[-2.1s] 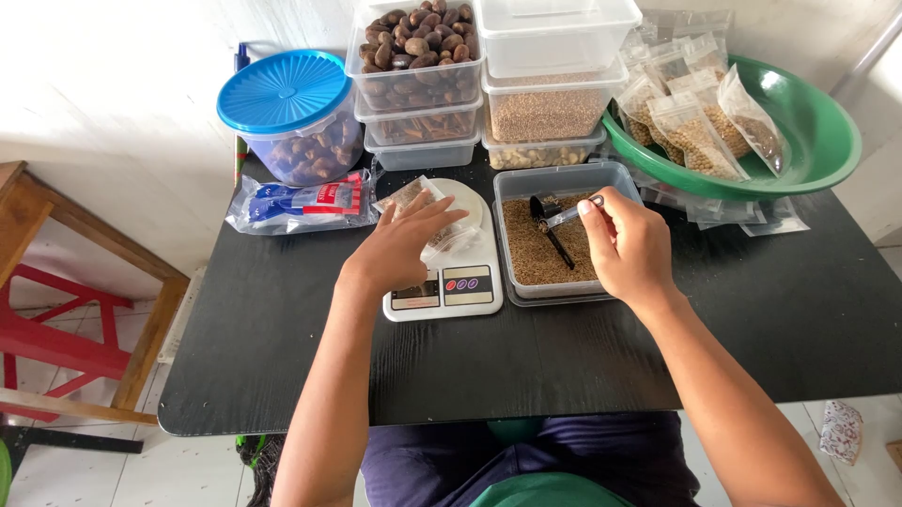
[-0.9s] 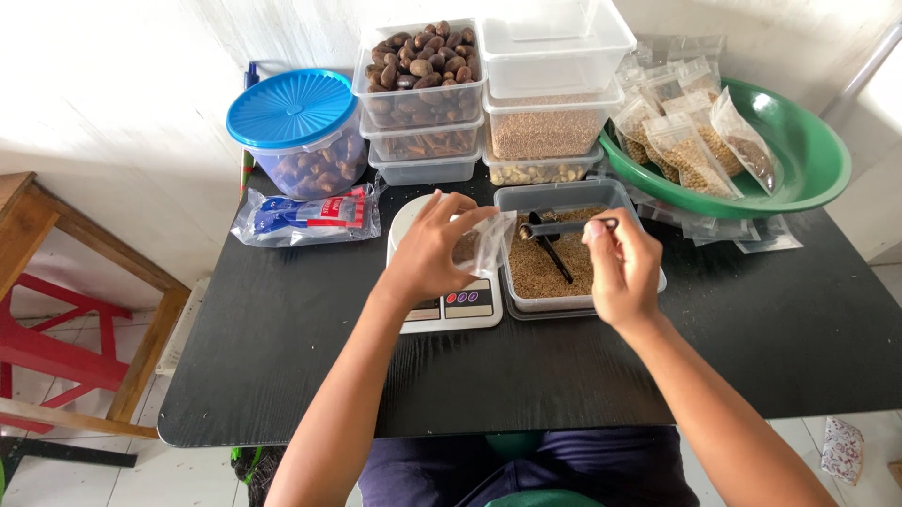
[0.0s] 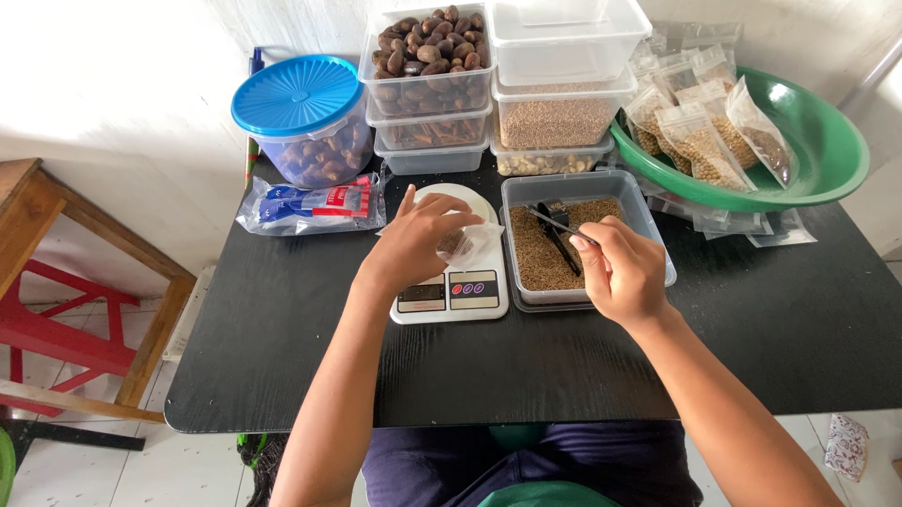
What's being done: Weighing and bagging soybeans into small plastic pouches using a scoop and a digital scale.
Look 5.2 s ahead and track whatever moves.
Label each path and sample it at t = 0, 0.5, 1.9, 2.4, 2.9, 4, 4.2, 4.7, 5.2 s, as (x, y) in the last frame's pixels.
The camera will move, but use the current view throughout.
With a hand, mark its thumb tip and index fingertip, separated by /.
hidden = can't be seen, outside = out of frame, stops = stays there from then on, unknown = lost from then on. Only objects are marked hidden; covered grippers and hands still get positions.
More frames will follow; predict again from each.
clear pouch of brown seeds: (467, 244) (460, 240) (460, 240) (460, 240) (460, 240) (443, 204) (452, 199) (452, 199) (436, 176)
black measuring scoop: (552, 220) (555, 218) (555, 220) (554, 218) (535, 192) stops
small black measuring spoon: (562, 251) (562, 251) (562, 251) (562, 251) (562, 251) (562, 251) (562, 251) (551, 253) (544, 233)
left hand: (442, 263)/(478, 223) (470, 234)/(458, 193) (472, 216)/(472, 212) (461, 207)/(464, 207) (453, 190)/(448, 197) (458, 237)/(453, 207) (468, 291)/(477, 209) (464, 323)/(490, 223) (456, 303)/(489, 230)
right hand: (581, 239)/(574, 240) (578, 231)/(579, 236) (573, 226)/(579, 243) (558, 234)/(567, 248) (494, 275)/(484, 226) (541, 230)/(549, 208) (537, 249)/(546, 225) (535, 252)/(554, 237) (538, 238)/(541, 232)

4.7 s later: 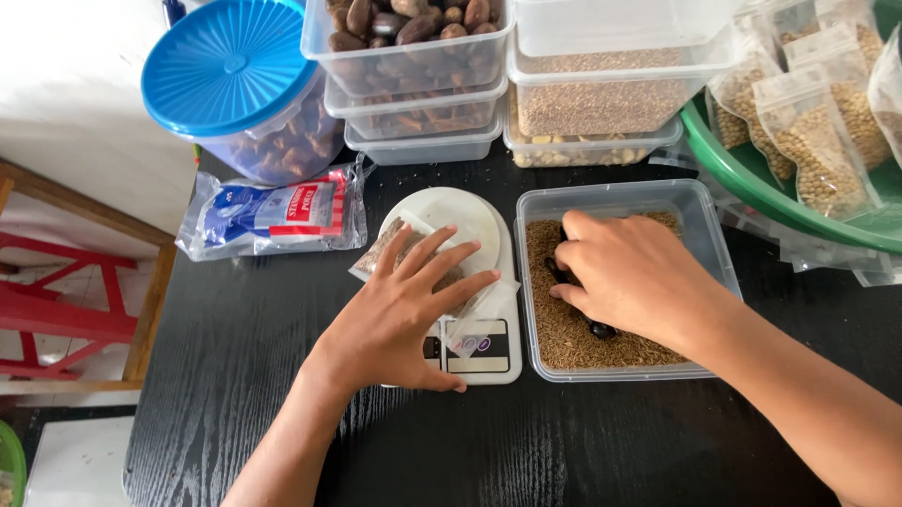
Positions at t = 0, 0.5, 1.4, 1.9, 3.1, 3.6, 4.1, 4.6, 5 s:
clear pouch of brown seeds: (437, 276) (414, 239) (438, 265) (435, 227) (434, 239) (423, 229) stops
small black measuring spoon: (578, 299) (571, 279) (555, 236) (545, 234) (565, 231) (564, 233) (559, 238) stops
left hand: (461, 393)/(497, 276) (452, 369)/(495, 282) (430, 328)/(480, 242) (439, 281)/(447, 202) (413, 265)/(471, 230) (434, 336)/(479, 199) (425, 245)/(436, 192) (418, 251)/(436, 201) (406, 303)/(487, 235)
right hand: (557, 298)/(583, 275) (561, 276)/(566, 265) (574, 211)/(557, 215) (566, 217)/(552, 220) (586, 208)/(573, 217) (583, 211)/(572, 218) (576, 218)/(565, 225) (568, 222)/(558, 236) (569, 213)/(568, 229)

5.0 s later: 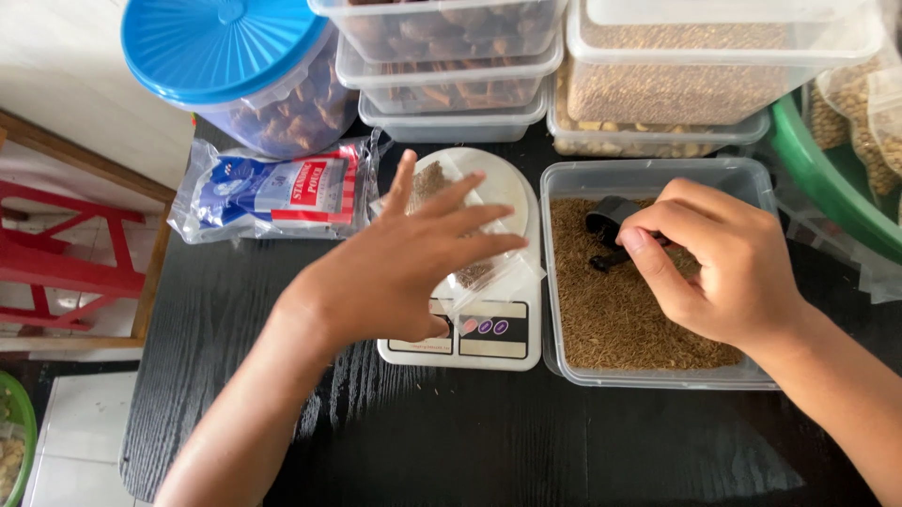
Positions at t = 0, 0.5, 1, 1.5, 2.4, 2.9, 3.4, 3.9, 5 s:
clear pouch of brown seeds: (458, 232) (447, 239) (704, 296) (730, 257) (728, 275) (709, 289) (714, 297) (762, 299) outside
small black measuring spoon: (615, 259) (625, 290) hidden hidden hidden hidden hidden hidden (644, 284)
left hand: (426, 311)/(526, 241) (439, 273)/(502, 207) (800, 369)/(876, 185) (809, 252)/(754, 256) (772, 266)/(747, 278) (752, 285)/(729, 306) (736, 254)/(728, 287) (737, 235)/(738, 260) outside
right hand: (632, 227)/(626, 243) (656, 225)/(647, 237) (809, 361)/(680, 279) (786, 259)/(750, 208) (764, 266)/(764, 276) (731, 285)/(727, 299) (745, 289)/(748, 297) (821, 274)/(844, 289) outside

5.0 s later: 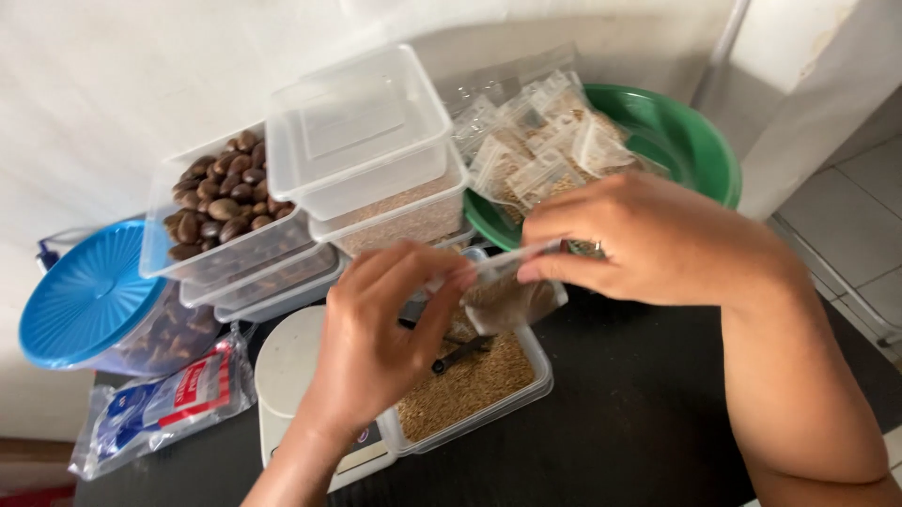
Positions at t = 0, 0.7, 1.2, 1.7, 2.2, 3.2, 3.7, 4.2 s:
clear pouch of brown seeds: (510, 289) (591, 201) (610, 212) (603, 206) stops
empty clear zip pouch: hidden hidden hidden hidden (594, 281) (389, 264) (344, 314) (350, 363)
left hand: (472, 281)/(468, 272) (549, 159)/(569, 129) (609, 215)/(609, 175) (556, 296)/(558, 322) (570, 292)/(578, 307) (377, 333)/(380, 333) (208, 348)/(246, 217) (207, 373)/(320, 236)
right hand: (533, 281)/(540, 283) (600, 138)/(589, 131) (610, 154)/(612, 108) (631, 283)/(630, 262) (633, 256)/(616, 257) (476, 220)/(448, 181) (404, 279)/(387, 275) (375, 310)/(374, 324)

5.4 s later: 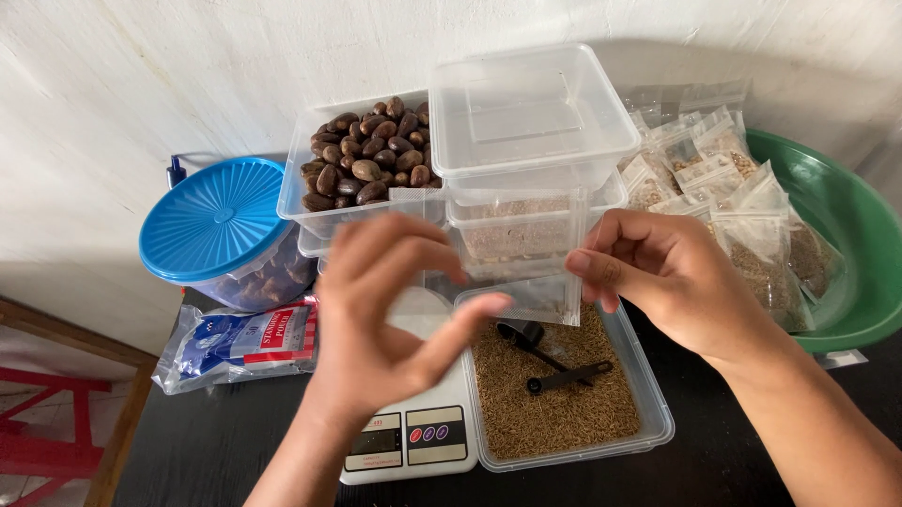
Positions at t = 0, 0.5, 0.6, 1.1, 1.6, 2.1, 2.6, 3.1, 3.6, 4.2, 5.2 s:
empty clear zip pouch: (493, 253) (509, 281) (513, 281) (523, 286) (518, 275) (520, 297) (558, 333) (568, 338) (711, 369) (775, 422) (724, 337)
green plastic basin with pouches: (768, 242) (768, 242) (768, 242) (768, 242) (768, 242) (768, 242) (768, 242) (768, 242) (768, 242) (768, 242) (804, 226)
left hand: (504, 300)/(458, 287) (557, 326)/(518, 337) (548, 326)/(514, 338) (520, 333)/(501, 342) (508, 313)/(484, 336) (528, 342)/(494, 362) (522, 319)/(507, 341) (542, 319)/(512, 331) (648, 431)/(622, 373) (685, 314)/(702, 318) (749, 281)/(730, 287)
right hand: (573, 269)/(586, 286) (546, 312)/(547, 329) (544, 312)/(549, 335) (534, 322)/(553, 345) (560, 312)/(595, 333) (540, 336)/(545, 280) (565, 308)/(574, 318) (572, 298)/(573, 303) (716, 408)/(710, 401) (764, 491)/(769, 476) (708, 365)/(731, 323)

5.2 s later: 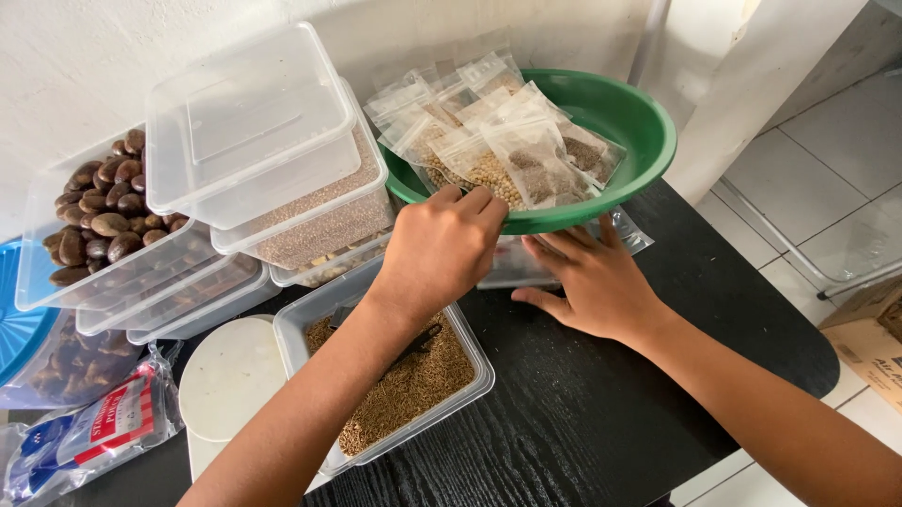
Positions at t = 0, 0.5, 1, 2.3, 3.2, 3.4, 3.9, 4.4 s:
empty clear zip pouch: (519, 265) (527, 267) (553, 286) hidden hidden hidden hidden hidden
empty clear zip pouch: (630, 234) (630, 234) (627, 250) (232, 498) outside outside outside outside
green plastic basin with pouches: (527, 148) (528, 149) (525, 166) (508, 181) stops
left hand: (493, 215)/(485, 224) (488, 220)/(482, 226) (507, 276)/(481, 263) outside/(307, 348) outside/(213, 361) outside/(220, 344) outside/(197, 342) outside/(197, 343)
right hand: (515, 293)/(531, 247) (522, 285)/(522, 226) (622, 245)/(617, 229) (431, 378)/(432, 380) (280, 455)/(198, 428) (262, 460)/(195, 436) (270, 452)/(227, 431) (274, 440)/(235, 428)

